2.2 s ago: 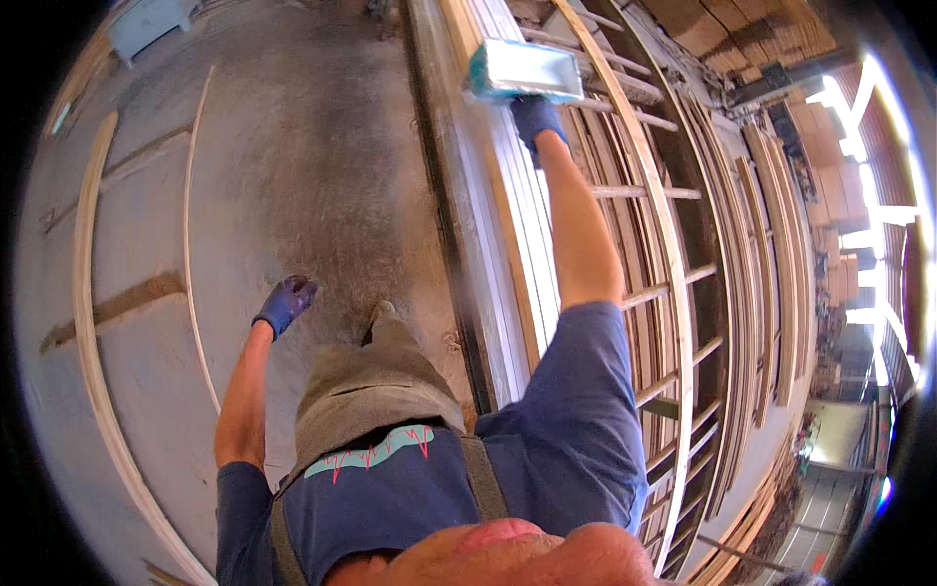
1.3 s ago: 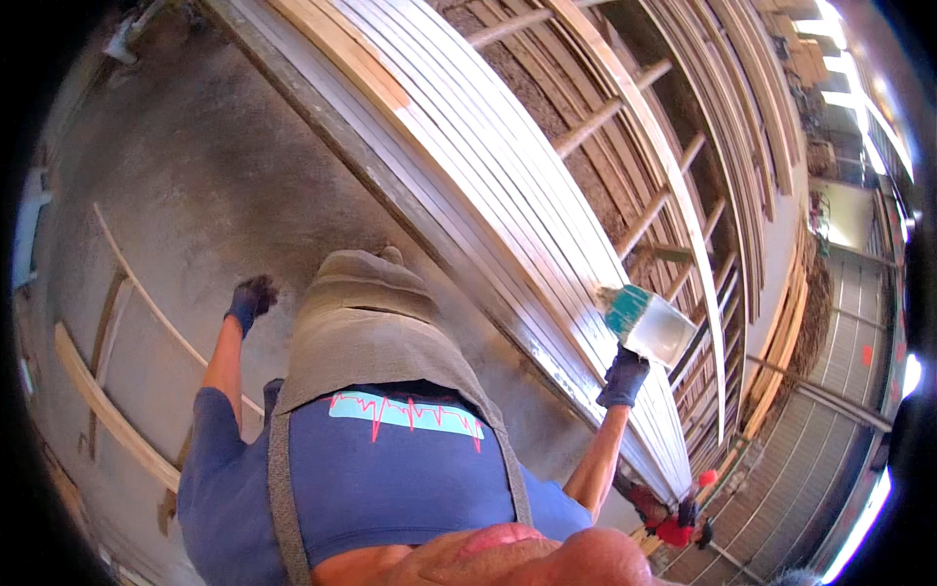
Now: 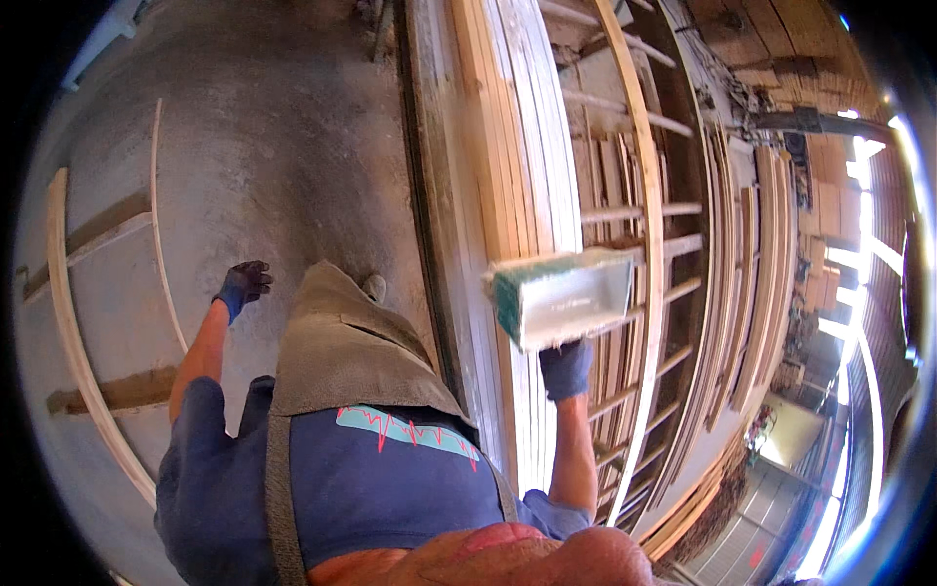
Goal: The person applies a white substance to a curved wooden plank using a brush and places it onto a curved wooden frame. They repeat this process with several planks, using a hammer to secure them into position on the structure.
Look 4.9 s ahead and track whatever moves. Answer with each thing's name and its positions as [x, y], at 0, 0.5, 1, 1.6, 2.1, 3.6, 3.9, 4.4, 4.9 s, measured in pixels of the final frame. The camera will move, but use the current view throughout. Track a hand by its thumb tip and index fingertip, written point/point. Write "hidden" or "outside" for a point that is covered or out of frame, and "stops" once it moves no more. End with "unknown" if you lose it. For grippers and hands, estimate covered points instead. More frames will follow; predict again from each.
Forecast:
teal and white box-shaped glue brush: [564, 297] outside outside [546, 464] [592, 275] outside stops
left hand: [255, 269]/[265, 270] [237, 245]/[242, 249] [224, 140]/[230, 146] [280, 128]/[280, 137] [243, 156]/[250, 164] [191, 152]/[198, 162] [172, 88]/[177, 100] outside/[234, 4] outside
right hand: [542, 333]/[550, 323] [490, 1]/outside outside [519, 479]/[526, 482] [557, 323]/[564, 320] outside outside outside outside/[570, 5]

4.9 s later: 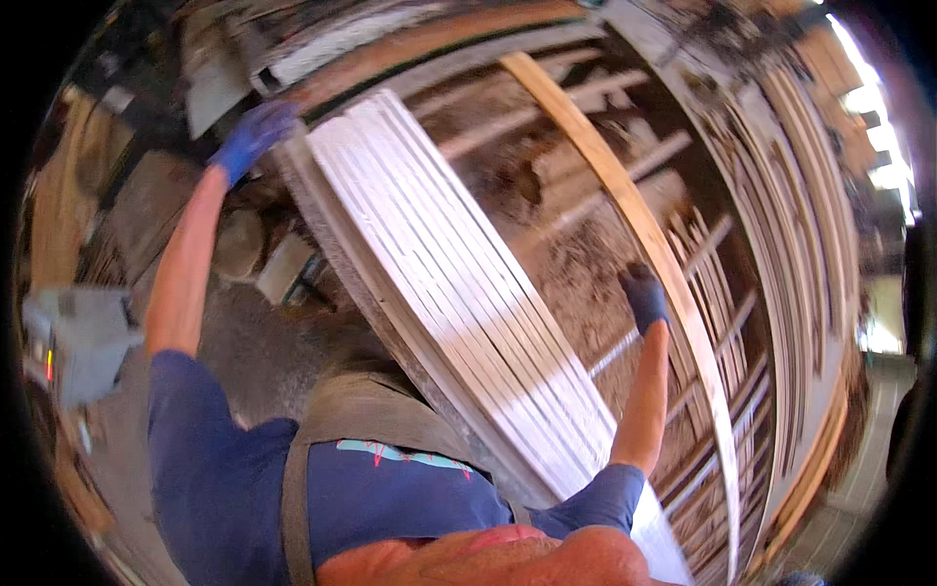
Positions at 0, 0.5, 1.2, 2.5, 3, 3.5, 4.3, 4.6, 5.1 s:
bunch of long glue-edged planks: [520, 300] [491, 273] [629, 366] [588, 204] [599, 170] [608, 168] [595, 163] [581, 141] [651, 195]
single long bare wooden plank: [659, 256] [659, 256] [659, 256] [659, 256] [659, 256] [659, 256] [659, 256] [657, 199] [639, 117]
left hand: [288, 118]/[297, 111] [388, 98]/[389, 101] [427, 62]/[431, 63] [449, 75]/[460, 67] [500, 64]/[494, 58] [476, 77]/[467, 73] [427, 109]/[414, 98] [438, 100]/[424, 95] [338, 131]/[353, 120]
right hand: [621, 274]/[628, 266] [643, 254]/[648, 250] [550, 331]/[557, 340] [641, 311]/[619, 301] [653, 302]/[635, 293] [630, 310]/[617, 311] [585, 343]/[574, 342] [600, 329]/[593, 329] [664, 258]/[653, 257]

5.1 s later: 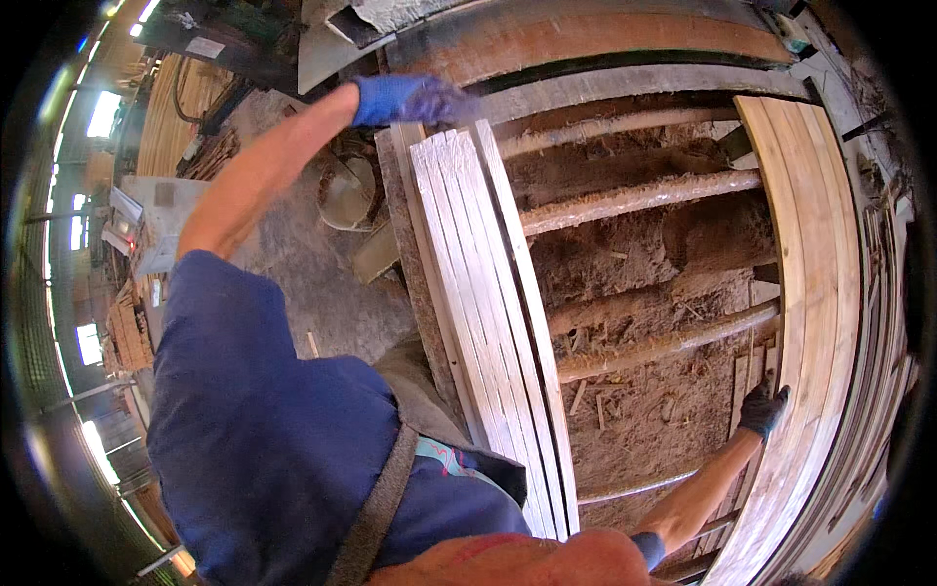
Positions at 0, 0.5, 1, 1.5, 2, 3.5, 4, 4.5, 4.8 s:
bunch of long glue-edged planks: [805, 344] [824, 391] stops
bunch of long glue-edged planks: [520, 352] [565, 462] [656, 500] [647, 352] [652, 374] [634, 399] [686, 382] [696, 353] [647, 383]
left hand: [449, 110]/[476, 96] [495, 106]/[513, 102] [575, 40]/[587, 52] [555, 21]/[584, 54] [564, 31]/[595, 65] [503, 110]/[510, 94] [562, 102]/[566, 79] [588, 108]/[586, 81] [507, 127]/[509, 98]
right hand: [779, 386]/[771, 375] [674, 568]/[676, 552] [575, 468]/[569, 461] [604, 471]/[604, 446] [609, 452]/[621, 438] [599, 485]/[604, 457] [641, 474]/[642, 456] [661, 459]/[659, 440] [600, 473]/[594, 452]

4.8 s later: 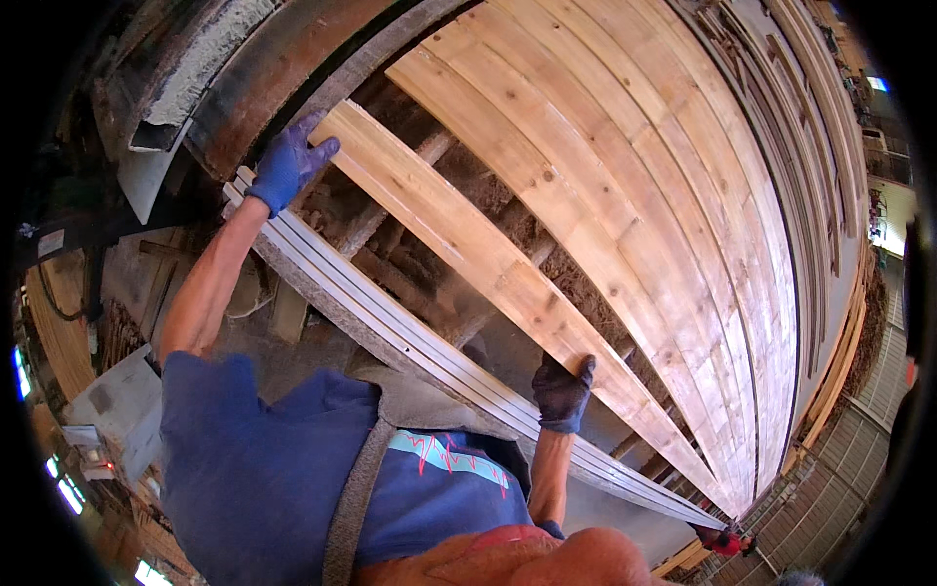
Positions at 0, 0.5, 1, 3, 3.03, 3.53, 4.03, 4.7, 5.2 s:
bunch of long glue-edged planks: [578, 264] [607, 295] [635, 316] [618, 335] stops
bunch of thin glue-edged wooden strips: [447, 366] [447, 366] [447, 366] [495, 384] [495, 384] [482, 341] [517, 365] [554, 366] [553, 376]
left hand: [341, 135]/[330, 109] [344, 114]/[338, 98] [325, 100]/[321, 87] [229, 143]/[234, 130] [232, 148]/[237, 133] [306, 155]/[290, 160] [315, 97]/[322, 87] [284, 115]/[298, 108] [268, 137]/[275, 123]
right hand: [592, 356]/[575, 343] [599, 330]/[581, 313] [584, 325]/[566, 312] [516, 452]/[503, 448] [517, 454]/[503, 450] [526, 435]/[515, 440] [540, 413]/[531, 410] [551, 395]/[554, 384] [550, 405]/[549, 394]

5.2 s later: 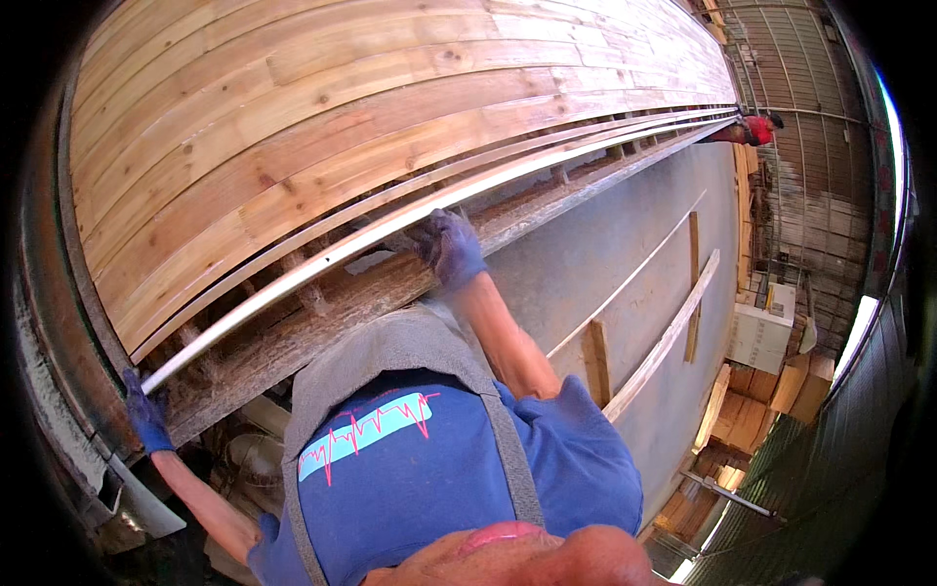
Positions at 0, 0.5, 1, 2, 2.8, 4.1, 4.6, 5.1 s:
bunch of thin glue-edged wooden strips: [425, 190] [406, 194] [344, 237] [404, 187] [511, 159] [375, 341] [258, 267] [325, 418]
left hand: [134, 381]/[128, 370] [145, 384]/[139, 370] [128, 382]/[135, 377] [131, 379]/[115, 370] [255, 301]/[245, 312] [222, 310]/[202, 318] [142, 314]/[116, 332] [148, 353]/[127, 366]
right hand: [435, 209]/[426, 205] [442, 203]/[430, 205] [455, 215]/[451, 224] [428, 194]/[421, 200] [413, 200]/[400, 212] [438, 183]/[430, 188] [405, 204]/[403, 209] [391, 207]/[380, 214]

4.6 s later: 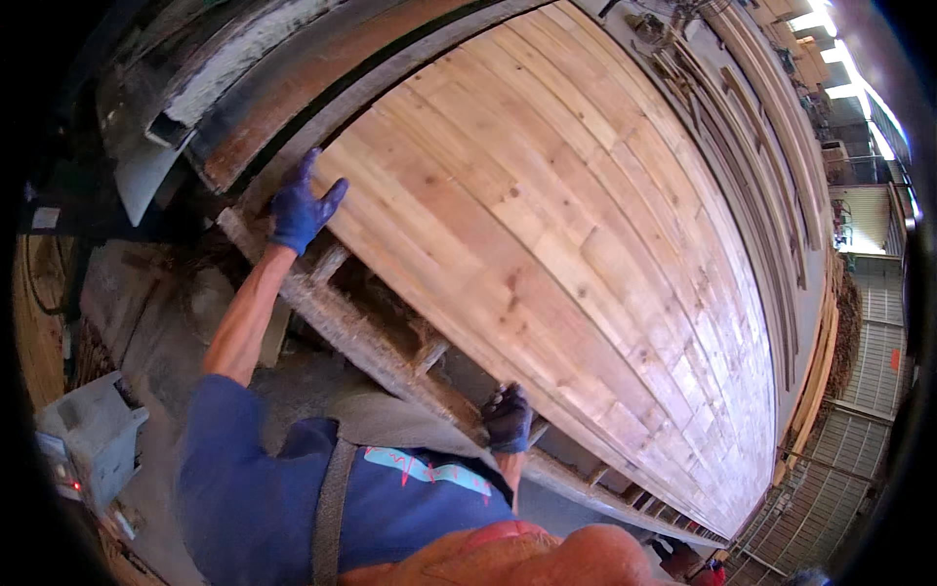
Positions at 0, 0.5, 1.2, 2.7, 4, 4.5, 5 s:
bunch of long glue-edged planks: [674, 220] [674, 220] [674, 220] [674, 220] [589, 217] [664, 303] [696, 338]
bunch of long glue-edged planks: [586, 286] [586, 286] [586, 286] [586, 286] [529, 254] [581, 318] [633, 356]
bunch of thin glue-edged wooden strips: [527, 374] [465, 475] [188, 424] [188, 424] [357, 334] [316, 543] [575, 458]
single long bare wooden plank: [717, 198] [717, 198] [717, 198] [717, 198] [651, 180] [736, 273] [751, 308]
left hand: [342, 183]/[316, 152] [317, 206]/[296, 179] [302, 456]/[313, 456] [156, 335]/[153, 319] unknown
right hand: [515, 388]/[509, 389] [514, 384]/[504, 377] [263, 287]/[249, 256] [291, 253]/[300, 234] [420, 278]/[432, 281] [351, 275]/[362, 265] [574, 441]/[583, 444]

